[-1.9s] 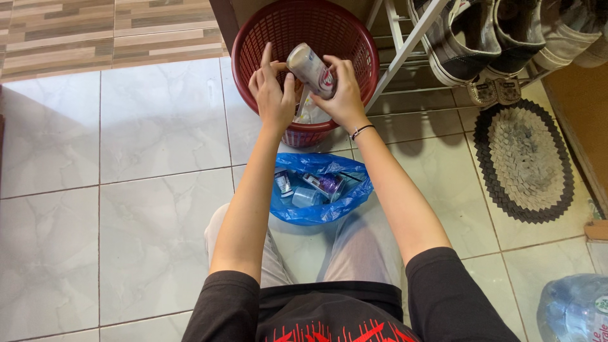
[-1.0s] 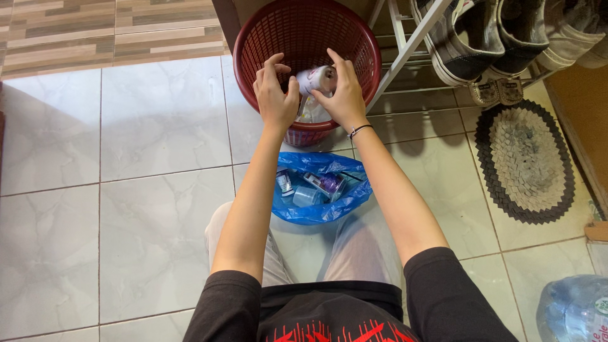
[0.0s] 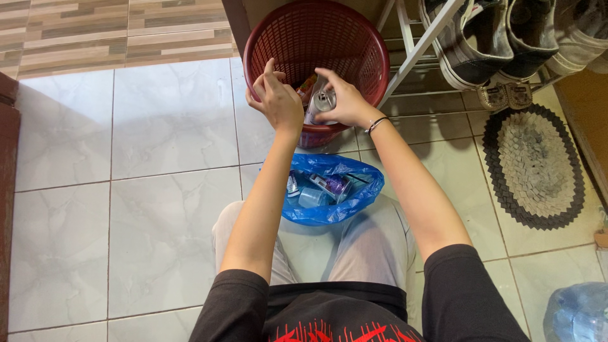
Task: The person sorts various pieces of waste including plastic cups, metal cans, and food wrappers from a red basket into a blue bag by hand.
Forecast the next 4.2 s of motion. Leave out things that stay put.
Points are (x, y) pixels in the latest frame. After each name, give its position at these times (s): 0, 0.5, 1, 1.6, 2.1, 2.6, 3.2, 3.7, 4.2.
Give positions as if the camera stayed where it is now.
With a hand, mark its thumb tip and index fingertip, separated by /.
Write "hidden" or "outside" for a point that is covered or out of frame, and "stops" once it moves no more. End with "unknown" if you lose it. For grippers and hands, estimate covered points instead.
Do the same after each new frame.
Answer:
white metal drink can: (322, 103) (320, 103) (318, 107) (319, 108) (323, 99) (327, 98) (324, 94) (327, 152) (302, 186)
blue plastic bag: (328, 190) (328, 190) (328, 190) (328, 190) (328, 190) (328, 190) (318, 191) (310, 191) (312, 190)
left hand: (284, 86)/(272, 60) (284, 86)/(271, 60) (285, 87)/(271, 60) (284, 88)/(270, 62) (303, 74)/(296, 72) (285, 115)/(283, 116) (275, 181)/(249, 168) (272, 184)/(254, 168) (267, 188)/(252, 170)
right hand: (319, 114)/(317, 67) (318, 120)/(316, 72) (319, 120)/(315, 72) (324, 109)/(327, 71) (323, 106)/(329, 75) (325, 101)/(336, 74) (325, 95)/(343, 63) (336, 158)/(352, 129) (304, 193)/(310, 169)

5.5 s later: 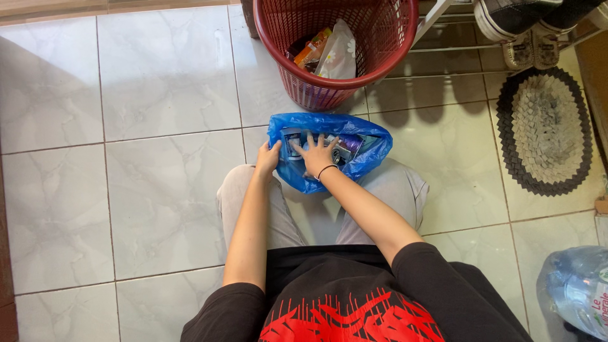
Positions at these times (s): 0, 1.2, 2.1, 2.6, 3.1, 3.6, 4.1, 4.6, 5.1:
white metal drink can: (321, 155) (362, 149) stops
blue plastic bag: (327, 150) (315, 150) (318, 152) (315, 151) (313, 156) (315, 155) (320, 145) (319, 145) (315, 157)
left hand: (280, 142)/(280, 141) (350, 162)/(353, 143) (278, 124)/(248, 113) (260, 120)/(263, 129) (301, 180)/(263, 165) (299, 192)/(296, 176) (303, 177)/(306, 176) (310, 181)/(310, 173) (261, 151)/(239, 144)
right hand: (304, 178)/(290, 141) (369, 129)/(366, 132) (330, 150)/(334, 136) (317, 171)/(313, 142) (324, 128)/(316, 113) (345, 126)/(350, 103) (372, 145)/(391, 117) (373, 142)/(388, 118) (371, 156)/(400, 138)

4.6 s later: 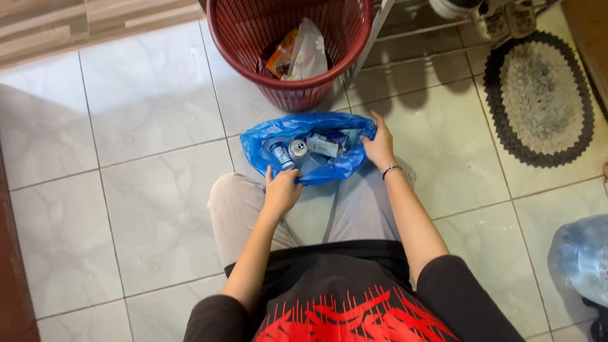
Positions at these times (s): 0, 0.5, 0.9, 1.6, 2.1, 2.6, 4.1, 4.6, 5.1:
blue plastic bag: (307, 147) (303, 161) (306, 157) (303, 153) (308, 147) (311, 174) stops
red plastic basket: (290, 42) (290, 42) (290, 42) (290, 42) (290, 42) (290, 42) (304, 82) (305, 82) (310, 83)
left hand: (301, 185)/(301, 176) (249, 162)/(226, 158) (244, 161)/(238, 156) (280, 149)/(281, 146) (278, 132)/(274, 116) (225, 81)/(209, 74) (281, 155)/(271, 137) (284, 154)/(269, 137) (287, 155)/(272, 137)
right hand: (361, 137)/(373, 111) (359, 152)/(385, 131) (362, 157)/(380, 132) (350, 130)/(346, 122) (355, 121)/(353, 107) (369, 80)/(368, 87) (343, 143)/(343, 139) (354, 123)/(367, 102) (317, 102)/(314, 100)

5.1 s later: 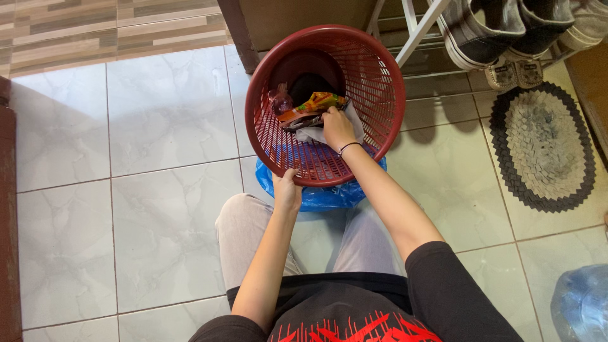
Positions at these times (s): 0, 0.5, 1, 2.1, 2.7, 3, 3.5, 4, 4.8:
red plastic basket: (325, 105) (314, 87) (312, 60) stops
orange and clear food wrapper: hidden (320, 120) (324, 75) (315, 76) (323, 75) (324, 79) (313, 73) (321, 90) (324, 53)
left hand: (296, 171)/(282, 153) (294, 151)/(277, 132) (287, 116)/(245, 103) (421, 317)/(439, 300) (312, 87)/(296, 66) (312, 89)/(298, 75) (300, 81)/(296, 80) (303, 84)/(301, 81) (316, 82)/(300, 56)
right hand: (327, 124)/(324, 122) (336, 116)/(332, 117) (344, 82)/(336, 78) (336, 82)/(331, 72) (350, 66)/(344, 64) (348, 66)/(355, 64) (350, 71)/(355, 55) (336, 82)/(349, 36) (337, 66)/(341, 54)

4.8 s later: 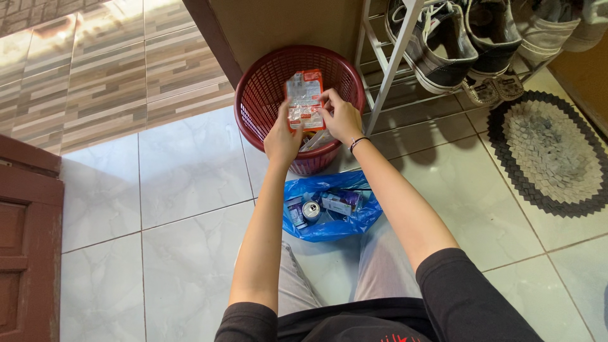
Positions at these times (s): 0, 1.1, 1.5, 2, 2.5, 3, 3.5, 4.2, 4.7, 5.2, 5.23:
orange and clear food wrapper: (305, 99) (309, 125) (310, 125) (308, 126) (311, 122) (309, 111) (306, 113) (311, 121) (309, 126) (308, 114) (308, 110)
left hand: (301, 123)/(285, 104) (299, 125)/(299, 124) (298, 124)/(298, 125) (296, 124)/(296, 125) (299, 133)/(285, 94) (304, 128)/(267, 96) (294, 118)/(288, 117) (297, 113)/(295, 113) (298, 119)/(294, 118) (296, 115)/(278, 103) (296, 114)/(273, 101)
right hand: (318, 109)/(320, 98) (323, 124)/(316, 82) (320, 127)/(317, 75) (317, 130)/(311, 82) (316, 117)/(319, 112) (318, 110)/(321, 105) (314, 114)/(318, 98) (327, 108)/(317, 114) (313, 117)/(312, 106) (320, 117)/(318, 115) (320, 117)/(318, 116)

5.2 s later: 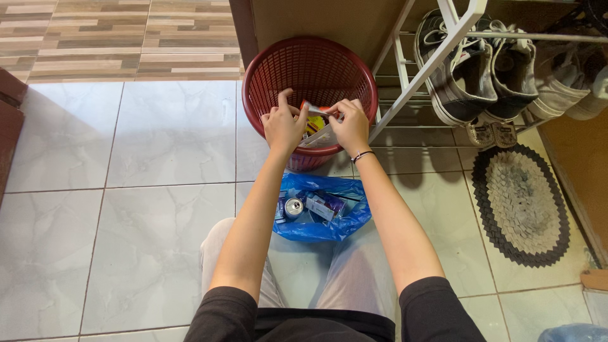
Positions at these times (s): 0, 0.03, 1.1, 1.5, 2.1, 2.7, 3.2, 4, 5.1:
left hand: (308, 108)/(292, 91) (308, 106)/(288, 88) (301, 109)/(305, 98) (308, 109)/(302, 86) (309, 109)/(306, 107) (311, 111)/(306, 108) (316, 111)/(307, 103) (306, 115)/(306, 106) (316, 118)/(312, 114)
right hand: (331, 116)/(329, 114) (330, 116)/(329, 114) (336, 105)/(338, 97) (333, 106)/(334, 107) (336, 105)/(334, 104) (336, 106)/(335, 103) (334, 110)/(332, 107) (336, 111)/(332, 110) (327, 120)/(325, 107)

